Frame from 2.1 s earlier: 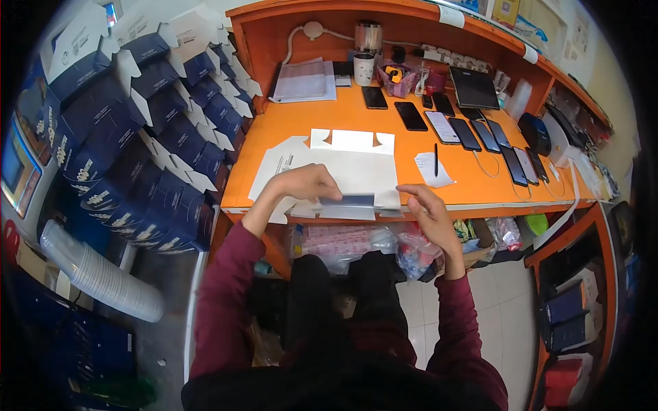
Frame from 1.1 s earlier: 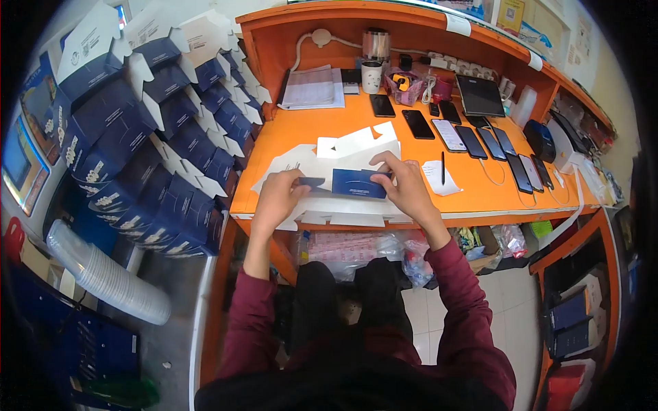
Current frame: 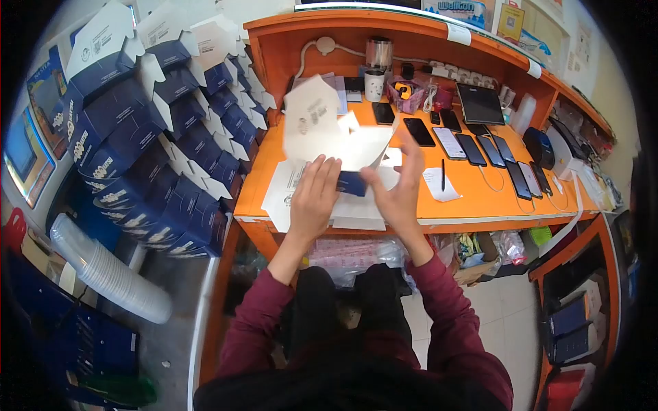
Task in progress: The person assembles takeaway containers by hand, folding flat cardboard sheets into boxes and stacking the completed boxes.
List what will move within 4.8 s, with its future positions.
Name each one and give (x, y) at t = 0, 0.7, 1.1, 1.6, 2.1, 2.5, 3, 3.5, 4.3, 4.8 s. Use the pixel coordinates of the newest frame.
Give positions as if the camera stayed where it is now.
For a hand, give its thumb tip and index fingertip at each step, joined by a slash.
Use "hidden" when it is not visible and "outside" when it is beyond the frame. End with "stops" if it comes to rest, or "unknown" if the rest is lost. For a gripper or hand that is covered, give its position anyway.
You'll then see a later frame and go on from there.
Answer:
navy and white cardboard takeaway box: (344, 149) (341, 138) (376, 168) (355, 182) (349, 184) (346, 183) (346, 163) (227, 96) (95, 44) (95, 44)
navy and white cardboard takeaway box: (347, 206) (347, 206) (347, 206) (347, 206) (347, 206) (347, 206) (347, 206) (347, 206) (346, 182) (348, 180)
left hand: (337, 192)/(338, 161) (340, 188)/(346, 160) (345, 211)/(353, 195) (350, 195)/(346, 205) (350, 198)/(342, 197) (335, 201)/(329, 191) (349, 204)/(351, 181) outside (355, 229)/(355, 202) (349, 199)/(349, 197)
right hand: (369, 164)/(401, 136) (357, 189)/(376, 152) (403, 167)/(403, 159) (379, 186)/(384, 161) (371, 185)/(376, 174) (364, 191)/(374, 186) (372, 192)/(365, 168) (371, 175)/(381, 121) (410, 193)/(405, 183) (405, 211)/(401, 202)

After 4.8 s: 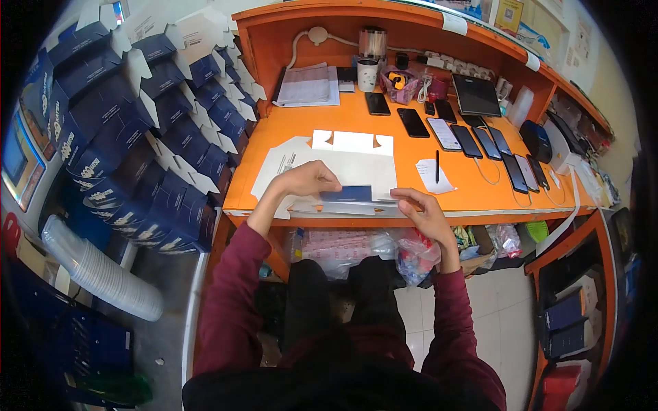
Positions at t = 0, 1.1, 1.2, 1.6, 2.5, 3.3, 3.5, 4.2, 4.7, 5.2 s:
navy and white cardboard takeaway box: (337, 173) (327, 165) (325, 157) (324, 154) (324, 142) (346, 169) (349, 174) (344, 169) (335, 146) (136, 45)
left hand: (340, 192)/(340, 190) (299, 181)/(293, 177) (308, 176)/(304, 175) (321, 189)/(318, 172) (338, 139)/(340, 118) (347, 186)/(341, 190) (344, 185)/(334, 186) (326, 185)/(331, 172) (346, 194)/(346, 159) unknown
right hand: (398, 204)/(394, 194) (358, 174)/(360, 169) (347, 179)/(348, 172) (347, 181)/(348, 171) (339, 183)/(367, 154) (371, 177)/(373, 157) (369, 186)/(368, 168) (362, 176)/(370, 171) (366, 178)/(363, 167) (360, 170)/(372, 118)

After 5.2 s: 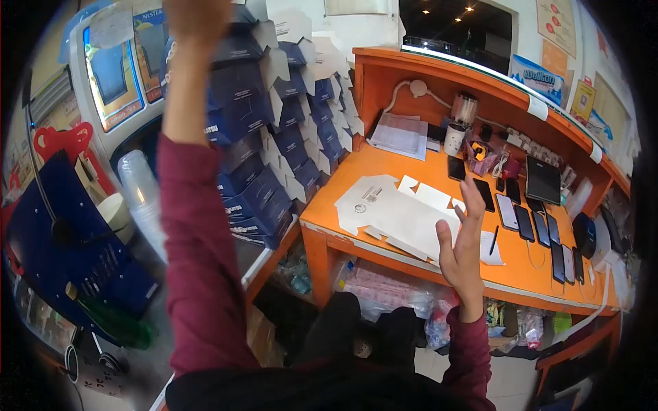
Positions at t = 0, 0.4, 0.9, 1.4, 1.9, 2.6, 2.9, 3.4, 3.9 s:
navy and white cardboard takeaway box: (287, 46) outside outside outside stops
navy and white cardboard takeaway box: (403, 214) (403, 214) (403, 214) (413, 226) (404, 231) (395, 234) (399, 233) (409, 228) (439, 212)
left hand: outside outside outside (413, 244)/(411, 243) (418, 255)/(417, 255) (373, 248)/(372, 231) (379, 260)/(383, 248) (401, 263)/(412, 238) (411, 268)/(410, 224)
right hand: (443, 221)/(463, 183) (449, 231)/(464, 202) (459, 245)/(471, 224) (451, 268)/(452, 260) (430, 266)/(432, 265) (419, 256)/(425, 255) (401, 268)/(405, 269) (414, 259)/(426, 246) (430, 250)/(465, 239)

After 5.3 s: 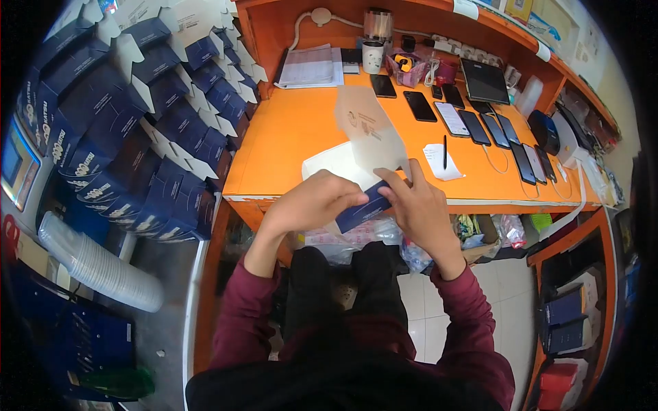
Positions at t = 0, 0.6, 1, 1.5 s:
navy and white cardboard takeaway box: (355, 177) (347, 194) (346, 183) (351, 146)
left hand: (360, 200)/(352, 205) (337, 220)/(341, 205) (327, 208)/(329, 211) (362, 209)/(356, 178)
right hand: (382, 191)/(384, 173) (369, 217)/(374, 212) (366, 214)/(370, 213) (375, 177)/(388, 157)

